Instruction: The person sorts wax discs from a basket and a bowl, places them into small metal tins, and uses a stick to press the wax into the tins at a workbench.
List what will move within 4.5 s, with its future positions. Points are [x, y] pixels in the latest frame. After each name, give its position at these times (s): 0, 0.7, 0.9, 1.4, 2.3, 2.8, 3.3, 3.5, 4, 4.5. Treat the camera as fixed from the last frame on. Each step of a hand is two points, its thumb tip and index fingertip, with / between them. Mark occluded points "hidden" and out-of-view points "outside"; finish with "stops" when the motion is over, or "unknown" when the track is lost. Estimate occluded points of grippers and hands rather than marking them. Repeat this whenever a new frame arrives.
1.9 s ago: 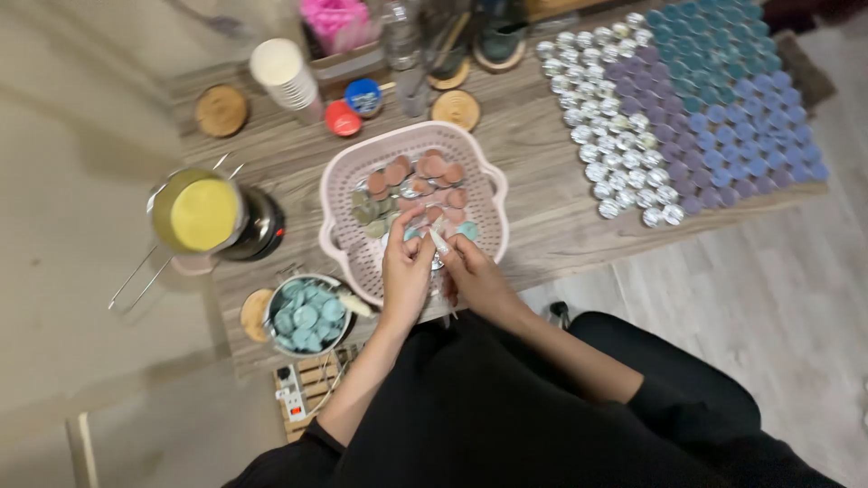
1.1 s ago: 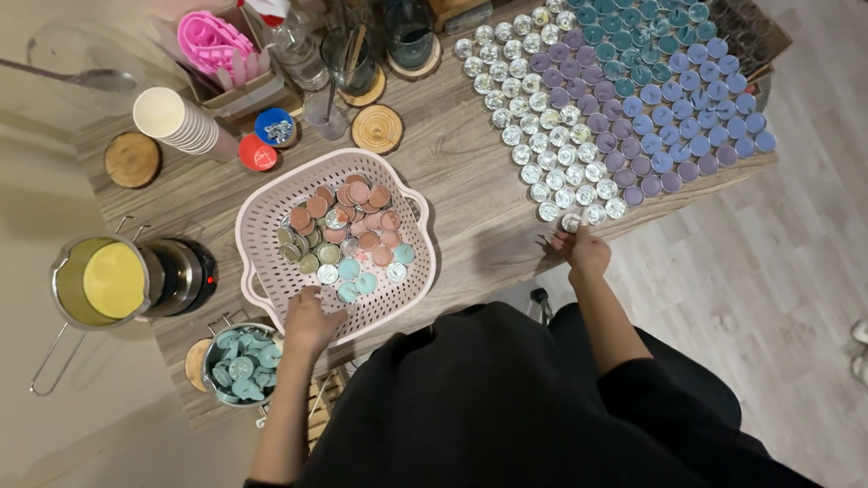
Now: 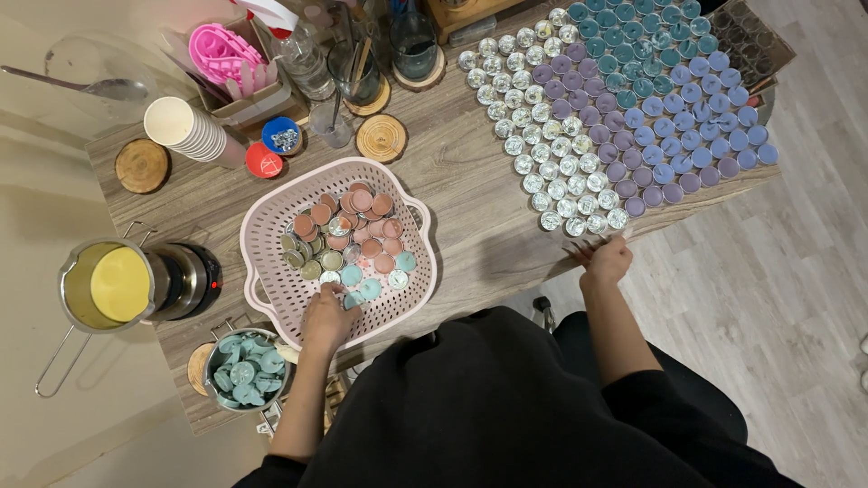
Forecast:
teal wax disc: [353, 300] [361, 308] [356, 312] [310, 338] [228, 391] hidden hidden hidden hidden hidden
teal wax disc: [370, 289] [370, 289] [370, 289] [370, 289] [370, 289] [370, 289] [370, 289] [370, 297] [370, 320] [280, 377]
left hand: [359, 312]/[337, 290] [361, 317]/[340, 303] [353, 321]/[336, 301] [307, 359]/[297, 331] outside outside [209, 450]/[193, 427] [213, 447]/[206, 424] [235, 429]/[233, 409] [249, 398]/[261, 377]
right hand: [620, 233]/[611, 239] [590, 203]/[588, 203] [511, 206]/[511, 201] [326, 335]/[330, 335] [231, 393]/[243, 377] [293, 328]/[302, 309] [376, 307]/[381, 290] [370, 306]/[377, 293] [369, 316]/[363, 308] [271, 373]/[276, 368]

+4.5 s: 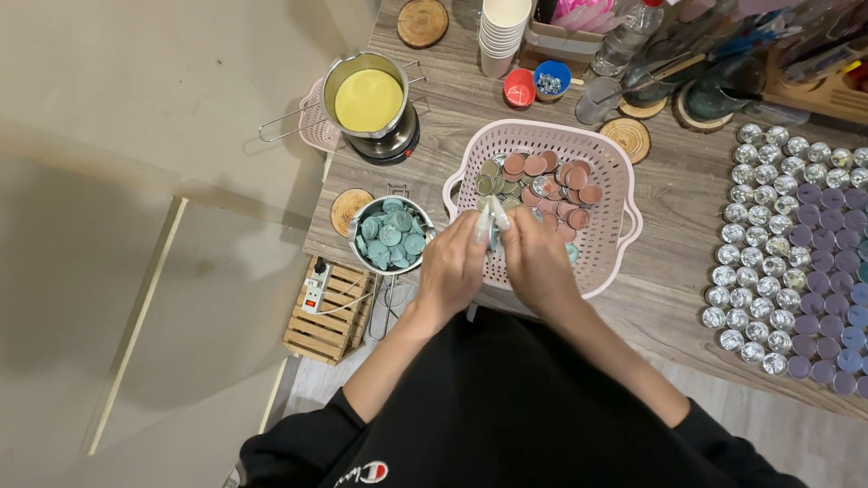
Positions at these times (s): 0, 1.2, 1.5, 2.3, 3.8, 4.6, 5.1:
teal wax disc: [494, 233] [473, 215] [410, 227] [385, 238] hidden hidden hidden
empty silver tealight tin: [491, 233] [404, 232] [346, 233] [320, 237] [713, 340] [718, 330] [718, 330]
left hand: [481, 228]/[487, 221] [381, 221]/[422, 228] [352, 236]/[367, 232] [308, 238]/[343, 226] [596, 219]/[585, 214] [583, 200]/[582, 207] [581, 201]/[571, 203]
right hand: [503, 224]/[502, 224] [487, 213]/[489, 219] [415, 227]/[420, 222] [378, 243]/[392, 232] [704, 349]/[685, 350] [732, 354]/[709, 353] [759, 382]/[738, 369]

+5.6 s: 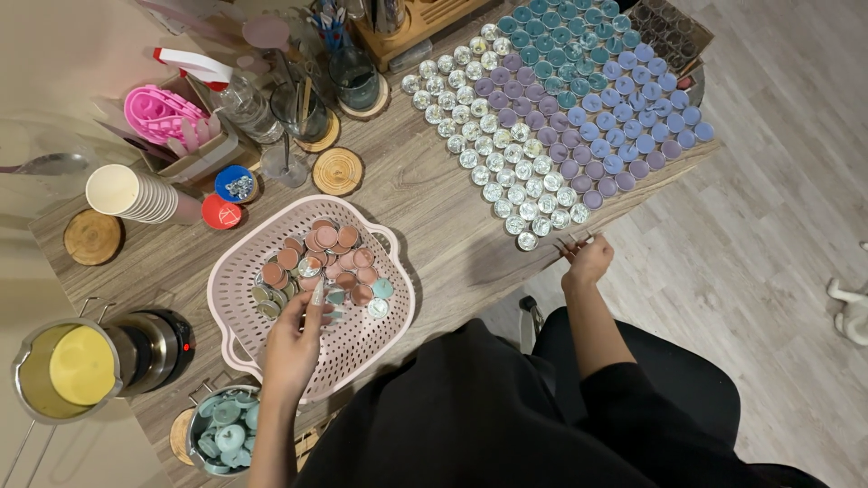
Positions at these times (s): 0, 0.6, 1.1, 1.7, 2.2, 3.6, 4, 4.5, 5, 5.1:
left hand: [318, 299]/[323, 294] [303, 315]/[310, 322] [233, 384]/[224, 370] [221, 383]/[209, 376] [215, 405]/[250, 396] outside outside outside outside outside/[210, 485]
right hand: [599, 235]/[591, 239] [600, 229]/[600, 237] [510, 185]/[518, 181] [456, 139]/[458, 102] [440, 89]/[455, 56] [331, 308]/[339, 293] [349, 335]/[333, 300] [344, 338]/[335, 305] [356, 338]/[340, 307] [357, 341]/[338, 309]

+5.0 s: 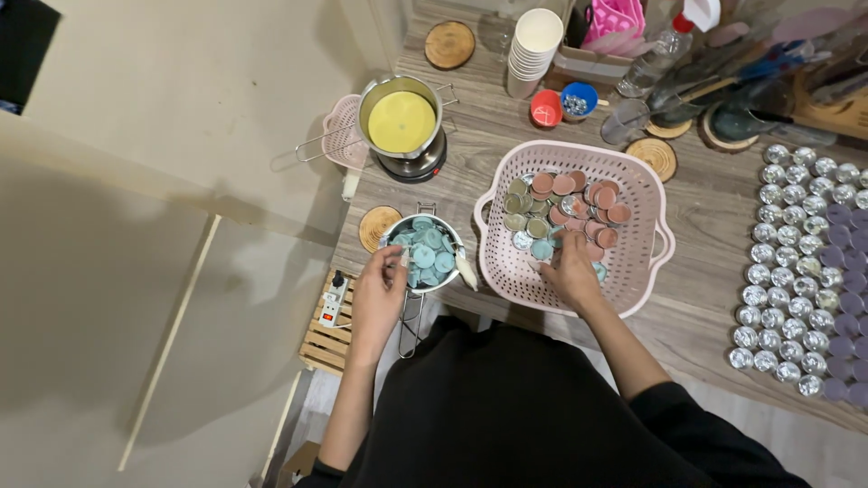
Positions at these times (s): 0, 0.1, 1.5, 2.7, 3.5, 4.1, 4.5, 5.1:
teal wax disc: [541, 249] [541, 249] [424, 249] hidden [413, 251] [415, 248] [417, 245] [427, 227]
empty silver tealight tin: hidden hidden [415, 257] hidden [392, 262] [393, 260] [394, 259] [352, 262]
left hand: [404, 265]/[400, 248] [410, 266]/[405, 250] [413, 256]/[423, 238] [380, 252]/[399, 259] [403, 261]/[393, 239] [407, 267]/[391, 235] [394, 249]/[404, 242] [337, 256]/[376, 245]
right hand: [542, 268]/[558, 236] [542, 270]/[556, 236] [437, 253]/[436, 258] [401, 263]/[405, 263] [417, 257]/[420, 258] [409, 259]/[409, 257] [415, 252]/[417, 255] [430, 239]/[435, 238]

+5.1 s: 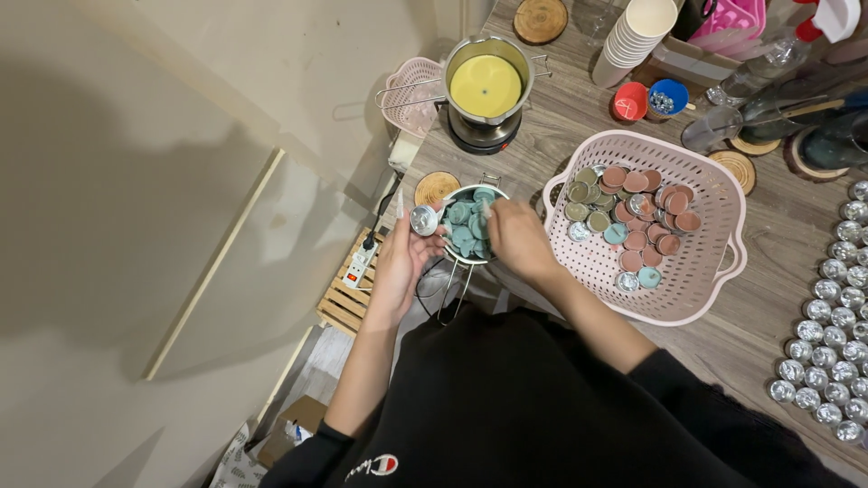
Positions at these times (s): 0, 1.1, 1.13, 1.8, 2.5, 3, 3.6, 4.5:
empty silver tealight tin: [425, 220] [609, 252] [622, 257] [786, 401] [801, 212] [813, 199] [824, 207] [824, 207]
round wooden coaster with rings: [731, 172] [731, 172] [731, 172] [731, 172] [731, 172] [731, 172] [738, 173] [729, 208]
left hand: [402, 211]/[440, 209] [636, 228]/[618, 239] [652, 234]/[632, 244] [711, 266]/[703, 255] [627, 205]/[616, 194] [638, 210]/[624, 205] [635, 223]/[626, 211] outside
right hand: [492, 213]/[496, 213] [641, 277]/[623, 281] [652, 282]/[634, 284] [805, 408]/[788, 401] [819, 218]/[800, 214] [837, 207]/[810, 205] [738, 189]/[800, 169] [769, 213]/[756, 224]

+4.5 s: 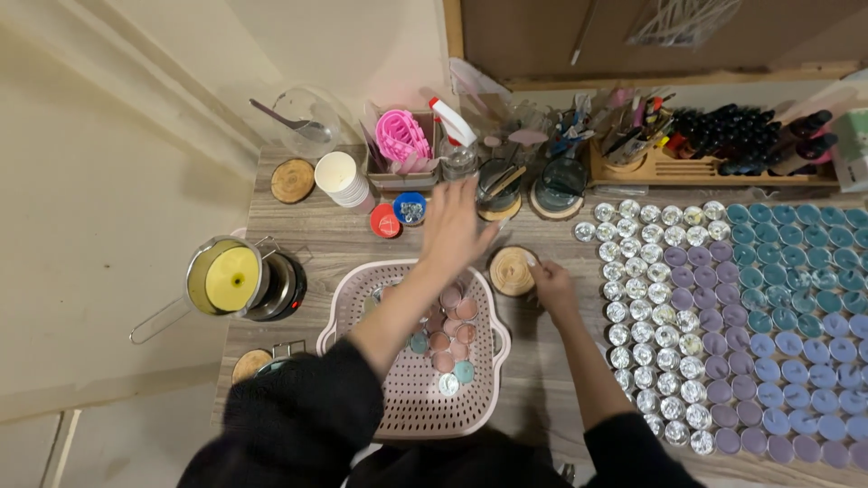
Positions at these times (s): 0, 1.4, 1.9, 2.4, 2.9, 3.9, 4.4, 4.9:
teal tealight in metal tin: [419, 343] [419, 343] [419, 343] [419, 343] [419, 343] [417, 354] [308, 426] [294, 424]
round wooden coaster with rings: [513, 270] [515, 202] [508, 207] [494, 215] stops
dark glass jar with tools: [496, 187] [516, 168] [507, 182] [493, 192] stops
left hand: [496, 225]/[471, 173] [523, 196]/[494, 138] [502, 204]/[494, 153] [314, 317]/[298, 280] [211, 439]/[217, 422] [179, 479]/[183, 450] [265, 463]/[267, 419] [264, 461]/[252, 433]
right hand: [530, 267]/[532, 276] [505, 211]/[517, 219] [509, 222]/[526, 221] [539, 283]/[546, 281] [412, 325]/[408, 325] [419, 362]/[430, 351] [335, 427]/[334, 405] [324, 413]/[309, 401]

